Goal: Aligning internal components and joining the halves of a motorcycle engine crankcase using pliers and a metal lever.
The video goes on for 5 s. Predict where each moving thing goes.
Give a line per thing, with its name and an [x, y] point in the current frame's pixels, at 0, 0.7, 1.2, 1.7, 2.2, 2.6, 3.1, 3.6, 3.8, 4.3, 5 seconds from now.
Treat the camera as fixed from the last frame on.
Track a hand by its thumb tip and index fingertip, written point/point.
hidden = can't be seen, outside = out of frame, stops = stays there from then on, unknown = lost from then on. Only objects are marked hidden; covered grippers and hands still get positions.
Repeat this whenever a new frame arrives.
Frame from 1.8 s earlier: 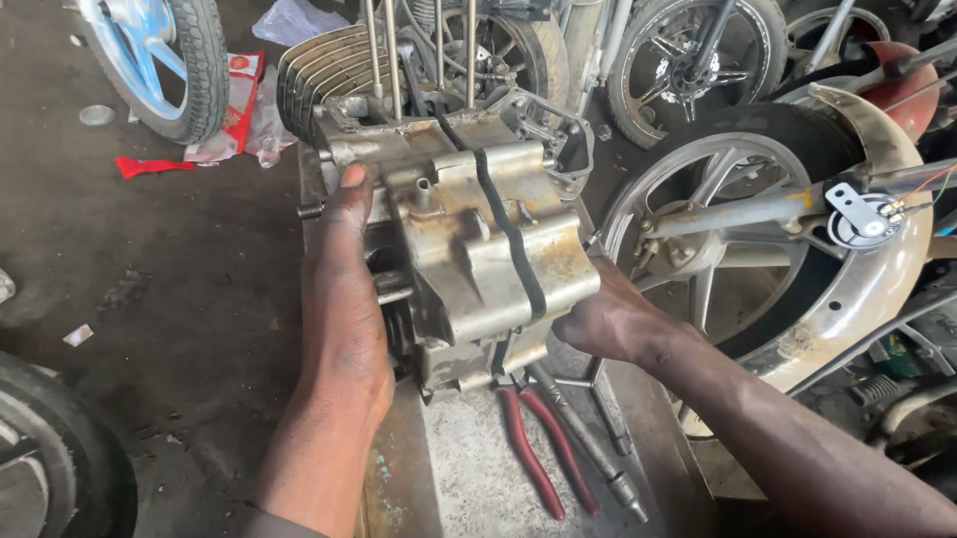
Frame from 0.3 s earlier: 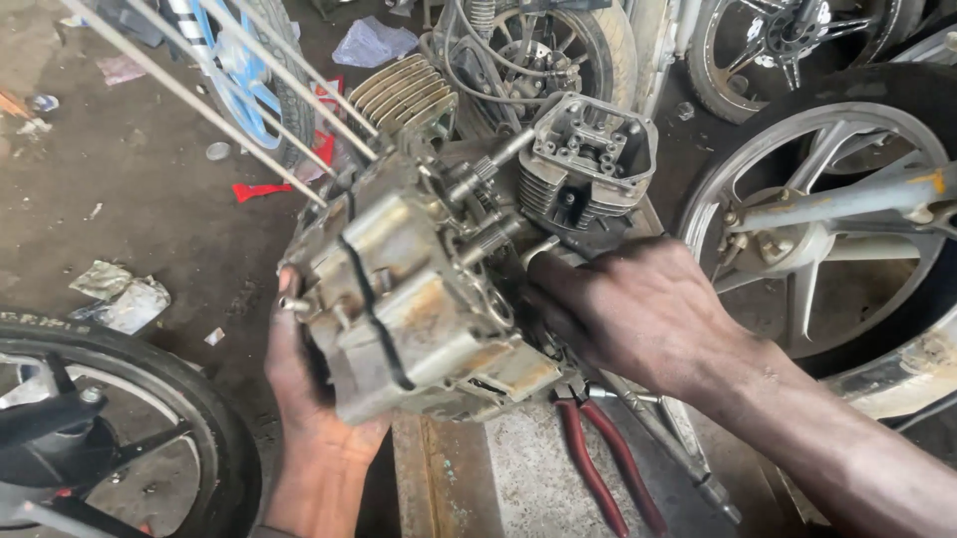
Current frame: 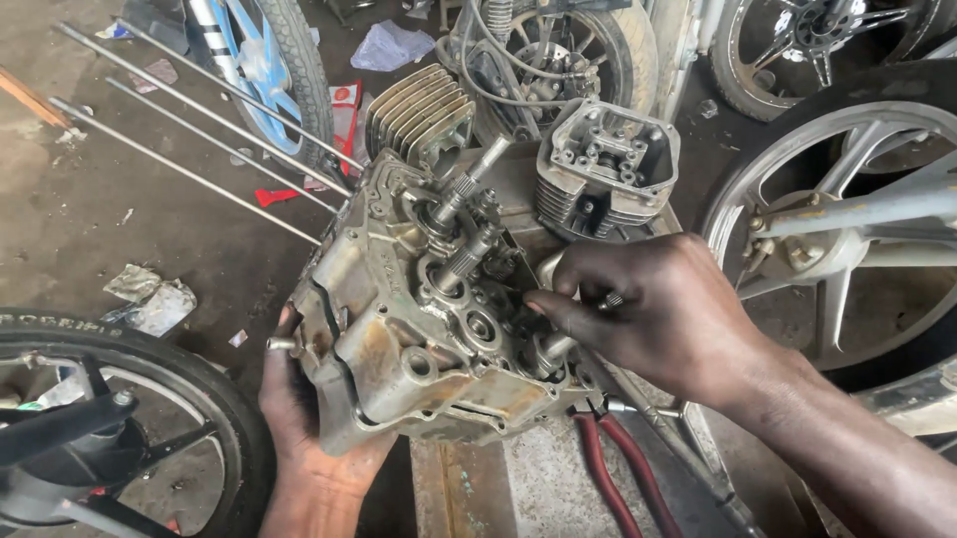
metal engine crankcase with long studs: [441, 306] [424, 304] [401, 309] [388, 320] [401, 322] [404, 319] [384, 333] [372, 344] [368, 343] [365, 353] [361, 350]
L-shaped metal socket wrench: [624, 389] [624, 389] [624, 389] [624, 389] [598, 352] [582, 331] [637, 251] [508, 367] [514, 355] [509, 348] [486, 392]
left hand: [287, 311]/[352, 278] [275, 325]/[337, 281] [232, 309]/[289, 274] [253, 321]/[290, 292] [295, 322]/[308, 300] [319, 336]/[316, 318] [304, 371]/[298, 348] [288, 386]/[281, 370] [285, 388]/[280, 360] [283, 397]/[273, 378] [276, 397]/[271, 371]
right hand: [538, 300]/[567, 320] [588, 261]/[549, 299] [525, 271]/[512, 305] [486, 315]/[497, 331] [547, 340]/[555, 343] [587, 366]/[591, 361] [638, 336]/[602, 225] [558, 395]/[527, 355] [570, 406]/[520, 333] [561, 398]/[516, 318] [541, 443]/[483, 366]

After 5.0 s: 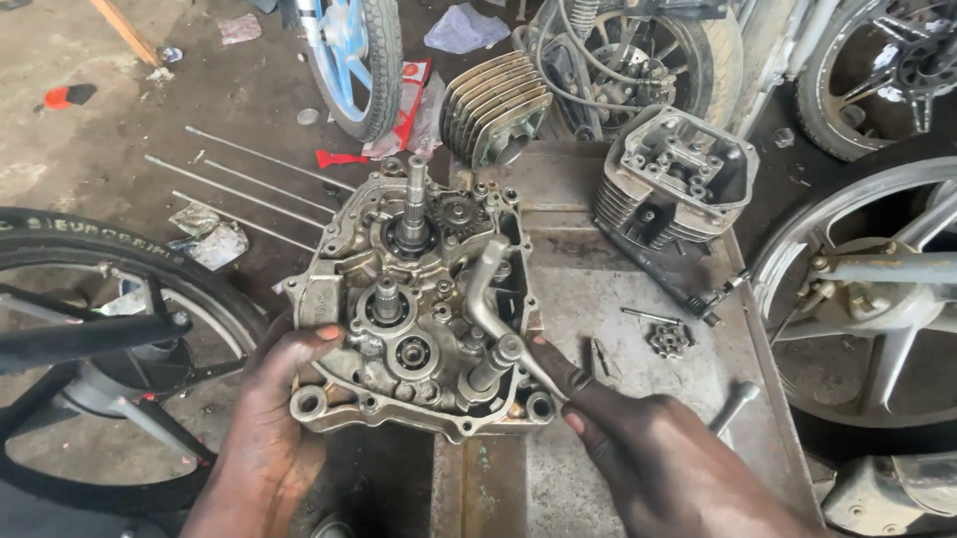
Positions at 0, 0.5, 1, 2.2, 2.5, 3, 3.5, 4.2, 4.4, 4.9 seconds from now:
L-shaped metal socket wrench: [535, 368] [533, 369] [530, 370] [526, 345] [576, 298] [540, 336] [528, 269] [532, 295] [583, 270] [613, 239]
left hand: [335, 339]/[332, 315] [337, 333]/[337, 305] [337, 331]/[331, 308] [335, 326]/[334, 290] [336, 328]/[339, 297] [335, 325]/[335, 287] [337, 329]/[335, 296] [338, 326]/[337, 300] [335, 327]/[337, 298] [329, 328]/[327, 314]
right hand: [575, 428]/[530, 345] [565, 434]/[560, 452] [565, 428]/[549, 412] [569, 409]/[553, 358] [590, 398]/[573, 302] [578, 401]/[538, 327] [578, 349]/[544, 276] [588, 355]/[551, 293] [621, 335]/[593, 270] [645, 299]/[631, 216]

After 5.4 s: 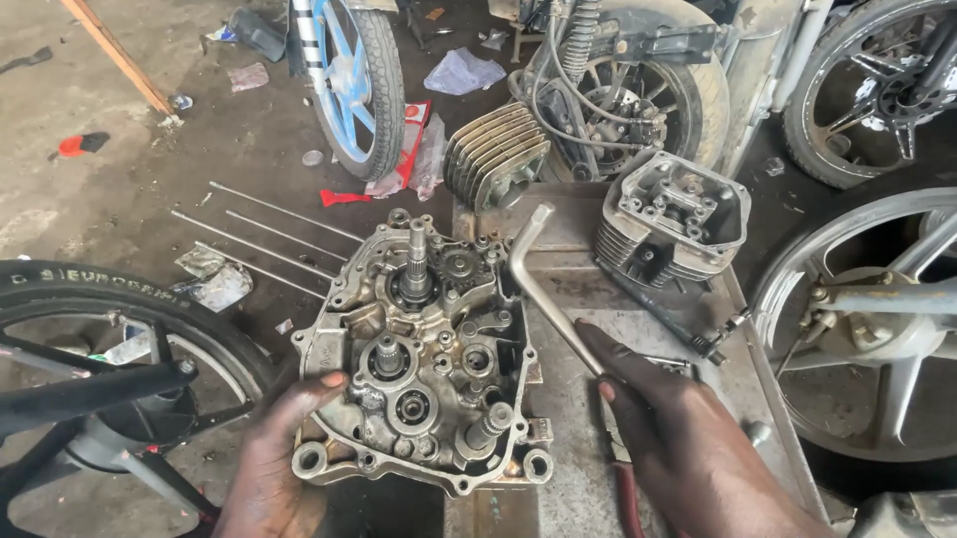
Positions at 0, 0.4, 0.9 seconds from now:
L-shaped metal socket wrench: [571, 336] [598, 346] [579, 366]
right hand: [604, 394]/[583, 326] [615, 390]/[590, 356] [608, 419]/[595, 415]

